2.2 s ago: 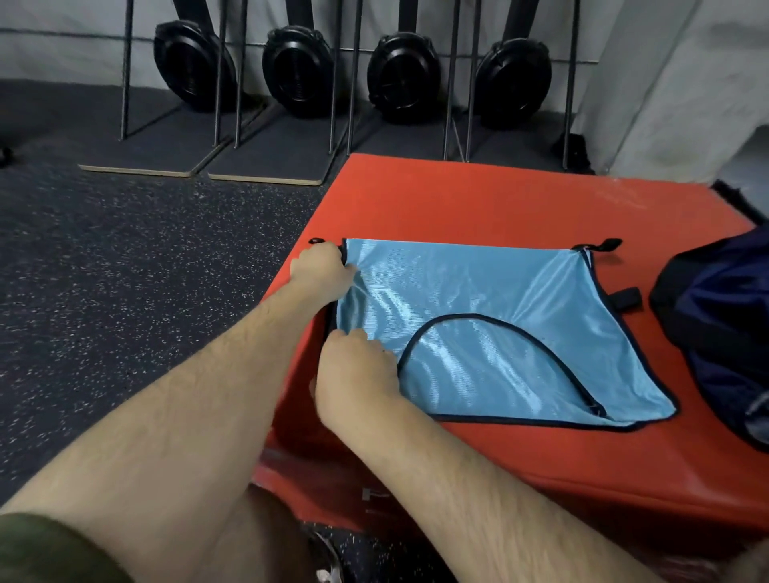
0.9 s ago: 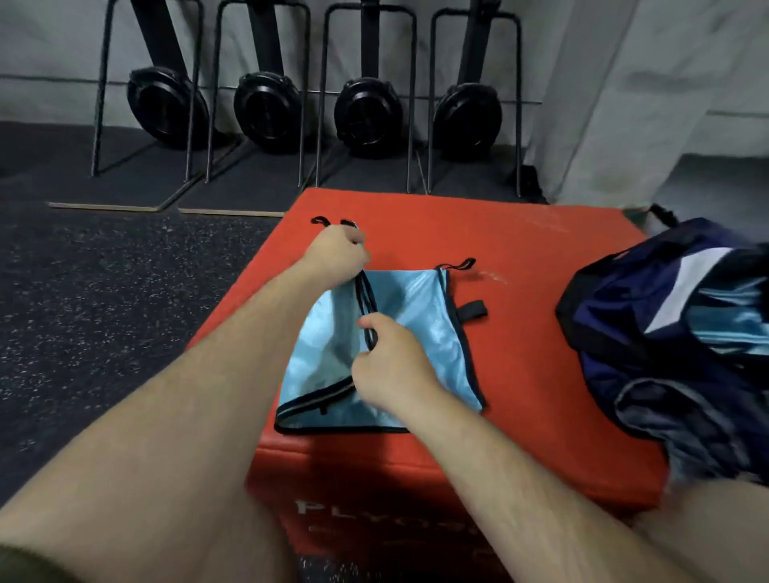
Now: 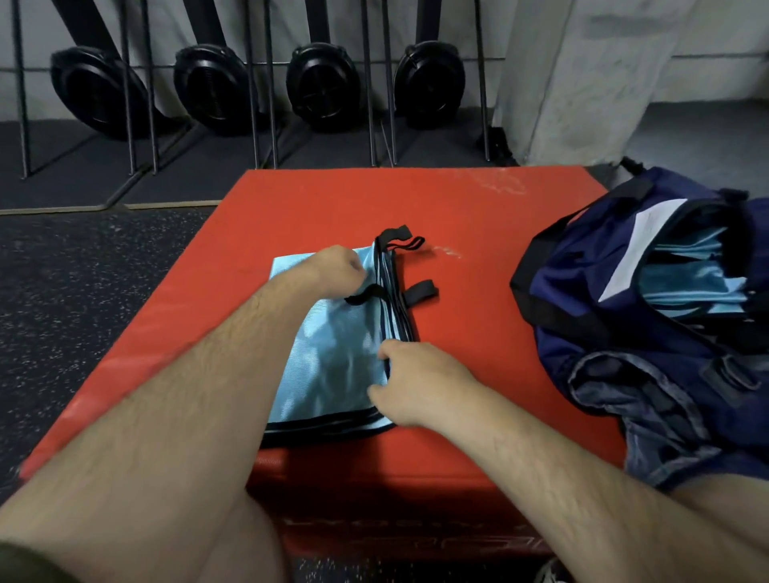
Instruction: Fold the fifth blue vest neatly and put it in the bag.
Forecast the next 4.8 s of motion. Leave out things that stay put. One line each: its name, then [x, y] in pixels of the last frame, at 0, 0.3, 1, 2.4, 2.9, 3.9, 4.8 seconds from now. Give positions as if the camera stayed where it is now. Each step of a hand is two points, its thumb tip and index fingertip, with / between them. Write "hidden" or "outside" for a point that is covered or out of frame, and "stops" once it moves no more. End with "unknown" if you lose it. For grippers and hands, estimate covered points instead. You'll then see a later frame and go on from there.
light blue vest with black trim: [342, 346] [338, 346] [337, 342] [334, 340] [328, 340] [324, 357] [326, 341]
left hand: [366, 272]/[358, 283] [377, 305]/[364, 291] [391, 280]/[392, 257] [329, 300]/[326, 275] [311, 337]/[304, 306] [259, 392]/[226, 358] [339, 399]/[331, 390]
right hand: [372, 380]/[378, 357] [376, 382]/[378, 351] [363, 366]/[380, 318] [346, 306]/[354, 279] [339, 353]/[347, 318] [392, 412]/[395, 363] [383, 407]/[379, 382]

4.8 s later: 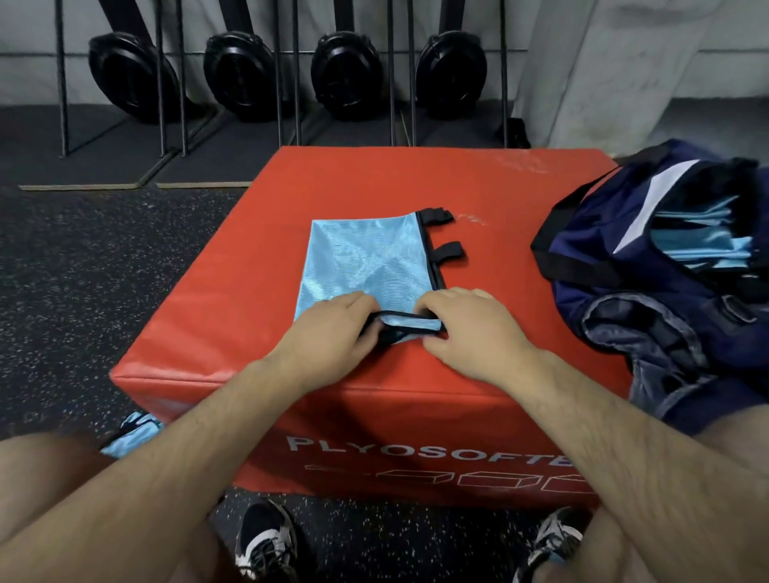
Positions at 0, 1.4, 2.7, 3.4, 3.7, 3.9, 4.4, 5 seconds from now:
light blue vest with black trim: [370, 276] [361, 296] [371, 292] [360, 297] [368, 291] [372, 287] [395, 290] [398, 288]
left hand: [382, 322]/[373, 319] [305, 258]/[294, 258] [355, 269]/[344, 244] [323, 272]/[321, 250] [315, 277]/[312, 256] [314, 291]/[307, 276] [419, 365]/[408, 328] [376, 330]/[381, 325]
right hand: [418, 335]/[414, 314] [413, 257]/[415, 233] [383, 273]/[387, 249] [379, 286]/[386, 257] [335, 346]/[328, 320] [363, 330]/[367, 328] [438, 347]/[426, 337] [440, 335]/[433, 323]

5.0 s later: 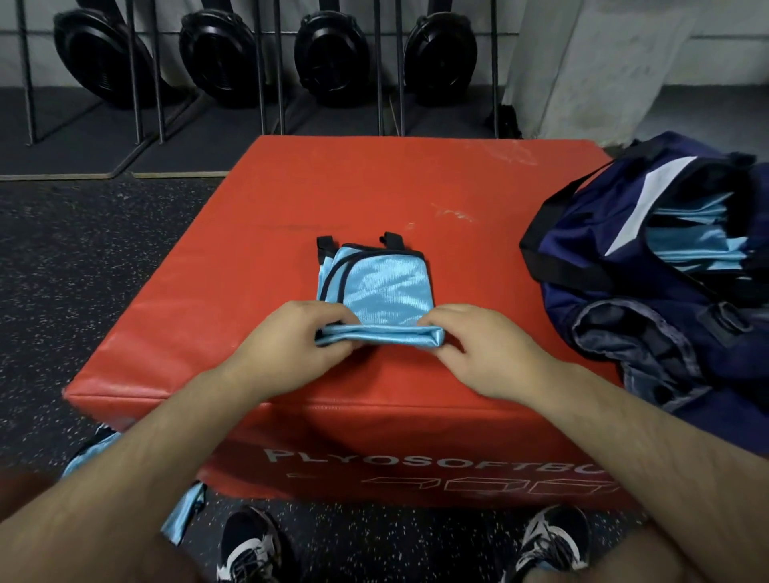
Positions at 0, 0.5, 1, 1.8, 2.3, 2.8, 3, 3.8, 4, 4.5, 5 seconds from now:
light blue vest with black trim: [379, 296] [382, 324] [395, 315] [387, 322] [382, 322] [369, 316] [388, 337] [404, 206] [435, 192] [558, 191] outside
left hand: [355, 341]/[360, 337] [350, 291]/[329, 314] [380, 292]/[370, 265] [390, 307]/[383, 271] [369, 302]/[364, 267] [357, 294]/[342, 259] [367, 303]/[329, 252] [382, 256]/[380, 229] [394, 213]/[399, 181] [469, 165]/[457, 139] [761, 226]/outside
right hand: [423, 346]/[416, 332] [423, 294]/[432, 311] [420, 277]/[429, 288] [389, 285]/[383, 254] [389, 299]/[392, 265] [366, 303]/[360, 280] [375, 310]/[385, 304] [400, 211]/[427, 215] [442, 191]/[524, 125] [566, 220]/[594, 156] outside

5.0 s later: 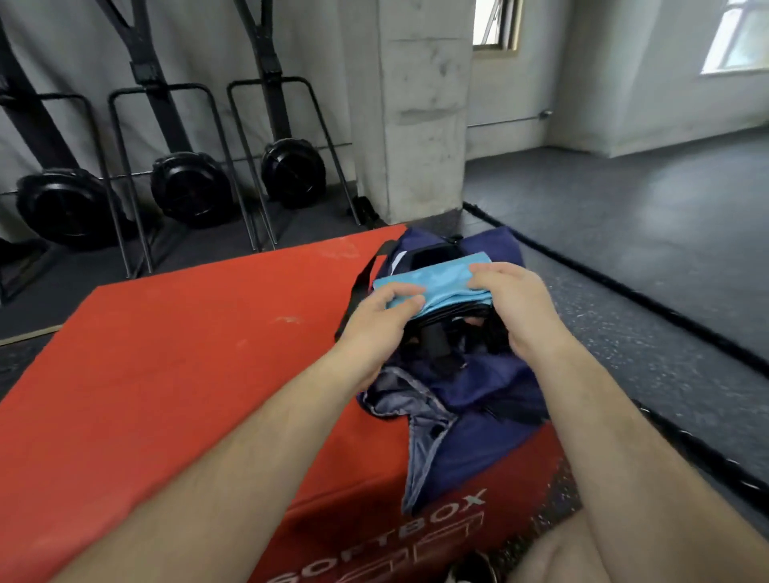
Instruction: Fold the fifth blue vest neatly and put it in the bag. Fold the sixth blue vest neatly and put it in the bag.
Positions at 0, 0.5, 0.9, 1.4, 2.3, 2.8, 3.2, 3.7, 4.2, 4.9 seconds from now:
light blue vest with black trim: [437, 290] [434, 290] [439, 298] [443, 289] [393, 308] stops
left hand: [420, 301]/[423, 295] [410, 297]/[410, 280] [426, 307]/[417, 289] [438, 297]/[438, 309] outside outside outside outside outside outside
right hand: [463, 283]/[460, 273] [450, 294]/[448, 273] [445, 301]/[448, 288] [453, 269]/[457, 270] outside outside outside outside outside outside

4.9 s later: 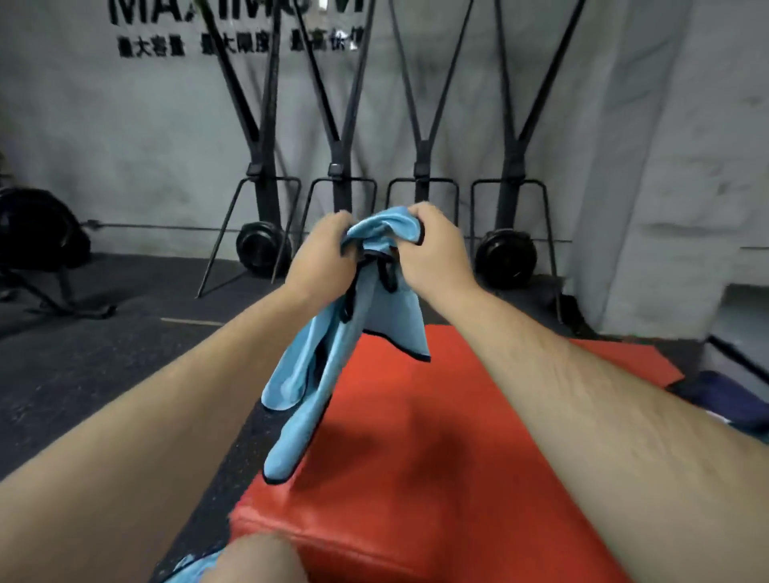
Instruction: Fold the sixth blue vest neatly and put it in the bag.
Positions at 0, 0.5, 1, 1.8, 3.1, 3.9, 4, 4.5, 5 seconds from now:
light blue vest with black trim: [348, 319] [447, 452] [443, 471] [452, 478] [485, 484] [488, 470] [488, 466] [498, 468] [500, 467]
left hand: [353, 242]/[361, 241] [489, 493]/[472, 493] [460, 416]/[449, 397] [413, 414]/[413, 415] [498, 432]/[510, 417] [503, 422]/[514, 422] [507, 413]/[516, 413] [536, 437]/[534, 415] [523, 409]/[531, 408]
right hand: [399, 231]/[399, 231] [525, 494]/[533, 496] [498, 449]/[504, 449] [546, 438]/[542, 424] [503, 431]/[505, 432] [570, 438]/[556, 424] [587, 442]/[570, 424] [578, 417]/[578, 410] [564, 439]/[562, 441]

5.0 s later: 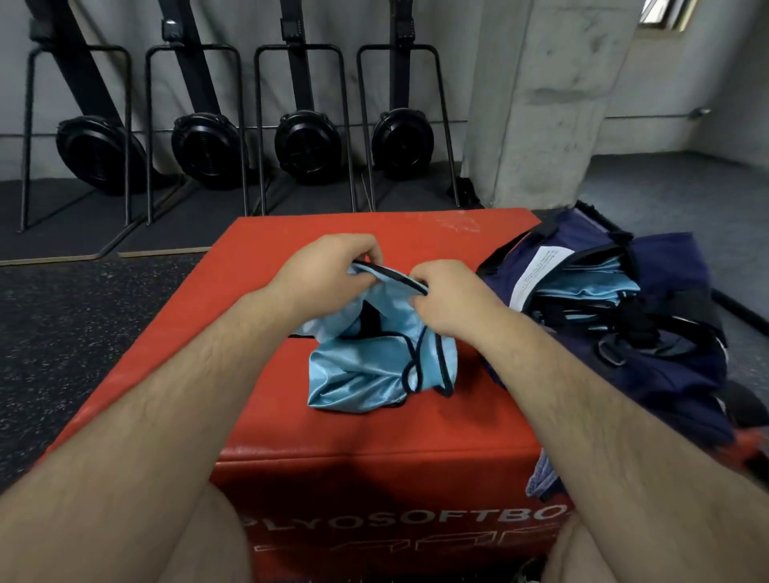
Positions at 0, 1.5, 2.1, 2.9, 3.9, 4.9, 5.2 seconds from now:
light blue vest with black trim: [379, 343] [272, 77] [269, 117] [274, 229] [316, 311] [316, 284] [313, 309]
left hand: [371, 273]/[378, 270] outside outside [134, 134]/[96, 52] [237, 386]/[258, 360] [244, 346]/[263, 321] [222, 385]/[245, 357]
right hand: [418, 298]/[415, 300] outside outside [426, 104]/[453, 46] [409, 363]/[388, 333] [387, 320]/[389, 314] [416, 358]/[404, 344]

